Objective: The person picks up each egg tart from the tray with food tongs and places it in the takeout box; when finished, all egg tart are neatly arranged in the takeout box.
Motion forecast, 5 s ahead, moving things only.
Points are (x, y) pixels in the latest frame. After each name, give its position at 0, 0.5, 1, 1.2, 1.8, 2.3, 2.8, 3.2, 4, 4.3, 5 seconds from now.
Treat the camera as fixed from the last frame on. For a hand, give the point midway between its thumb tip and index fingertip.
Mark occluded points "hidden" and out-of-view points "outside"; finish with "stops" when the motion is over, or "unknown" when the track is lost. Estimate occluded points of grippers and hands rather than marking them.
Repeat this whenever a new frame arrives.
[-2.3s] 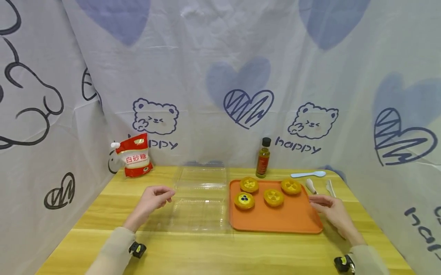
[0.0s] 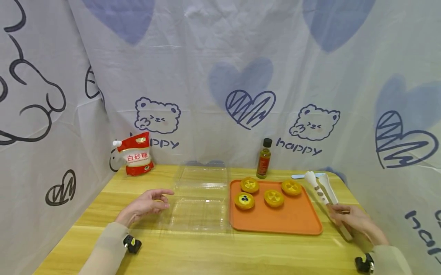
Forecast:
white-tipped food tongs: (330, 202) (324, 196) (320, 198) (318, 199) (318, 201) (316, 202) (315, 202) (314, 200) (295, 194) (284, 192) (263, 195)
egg tart with yellow fruit: (291, 187) (291, 187) (291, 187) (291, 187) (291, 187) (292, 188) (293, 188) (291, 185) (271, 179) (261, 177) (238, 181)
right hand: (323, 206) (318, 201) (316, 200) (314, 201) (312, 202) (312, 202) (312, 202) (311, 200) (294, 194) (284, 193) (263, 196)

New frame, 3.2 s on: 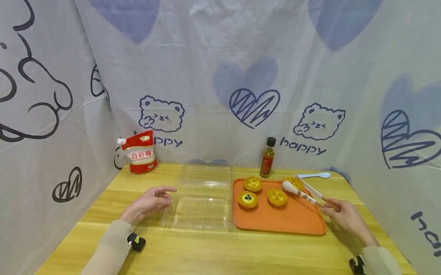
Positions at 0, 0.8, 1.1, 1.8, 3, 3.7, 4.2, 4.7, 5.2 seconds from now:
white-tipped food tongs: (318, 199) (300, 194) (289, 191) (267, 195) (239, 198) (223, 197) (219, 200) stops
egg tart with yellow fruit: (294, 185) (274, 178) (264, 176) (241, 180) (212, 188) (195, 194) (191, 198) (188, 200) (188, 200)
right hand: (314, 200) (298, 194) (288, 192) (266, 196) (241, 198) (226, 196) (223, 197) stops

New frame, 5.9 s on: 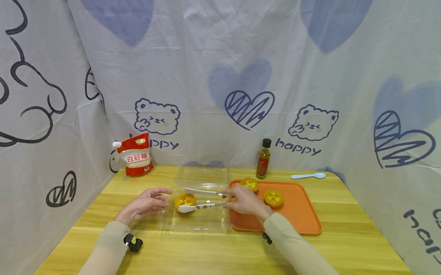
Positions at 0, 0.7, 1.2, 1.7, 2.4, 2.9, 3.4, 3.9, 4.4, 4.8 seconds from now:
white-tipped food tongs: (215, 199) (215, 200) (214, 200) (213, 201) (214, 200) (216, 200) (226, 198) (243, 198) (261, 198) (275, 199)
right hand: (219, 196) (220, 197) (218, 197) (217, 198) (219, 198) (220, 197) (230, 196) (246, 197) (262, 198) (275, 198)

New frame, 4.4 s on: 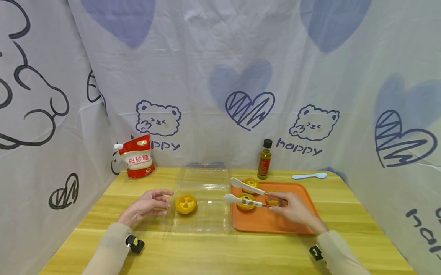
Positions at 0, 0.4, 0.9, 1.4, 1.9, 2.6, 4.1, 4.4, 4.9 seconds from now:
white-tipped food tongs: (263, 199) (277, 199) (291, 201) (300, 202) (306, 204) (306, 206) (293, 198) (288, 199) (277, 198)
egg tart with yellow fruit: (274, 200) (274, 200) (274, 200) (274, 200) (274, 200) (275, 198) (261, 187) (256, 188) (245, 188)
right hand: (263, 198) (277, 198) (290, 200) (298, 201) (303, 202) (303, 205) (293, 198) (288, 199) (278, 198)

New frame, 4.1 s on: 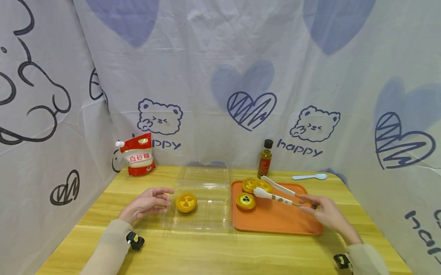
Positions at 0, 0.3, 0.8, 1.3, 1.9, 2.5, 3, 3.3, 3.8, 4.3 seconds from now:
white-tipped food tongs: (293, 199) (288, 199) (277, 198) (267, 200) (254, 204) (240, 209) (232, 212) (230, 213) (228, 214) (235, 211)
egg tart with yellow fruit: (262, 187) (257, 188) (246, 188) (235, 190) (220, 195) (208, 204) (200, 211) (198, 215) stops
right hand: (293, 198) (288, 199) (278, 198) (268, 200) (256, 203) (242, 207) (236, 210) (232, 211) (231, 210) (237, 208)

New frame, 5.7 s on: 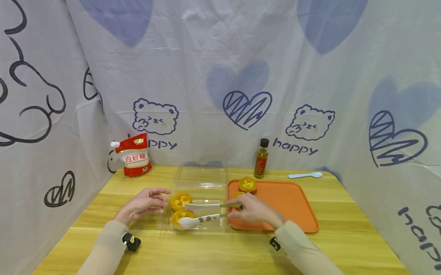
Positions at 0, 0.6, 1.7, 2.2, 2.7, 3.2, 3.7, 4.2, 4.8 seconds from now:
white-tipped food tongs: (220, 212) (225, 210) (230, 209) (243, 204) (257, 202) (269, 202) (274, 202) (277, 203) (273, 204)
right hand: (224, 207) (228, 206) (232, 206) (245, 202) (257, 200) (269, 200) (274, 200) stops

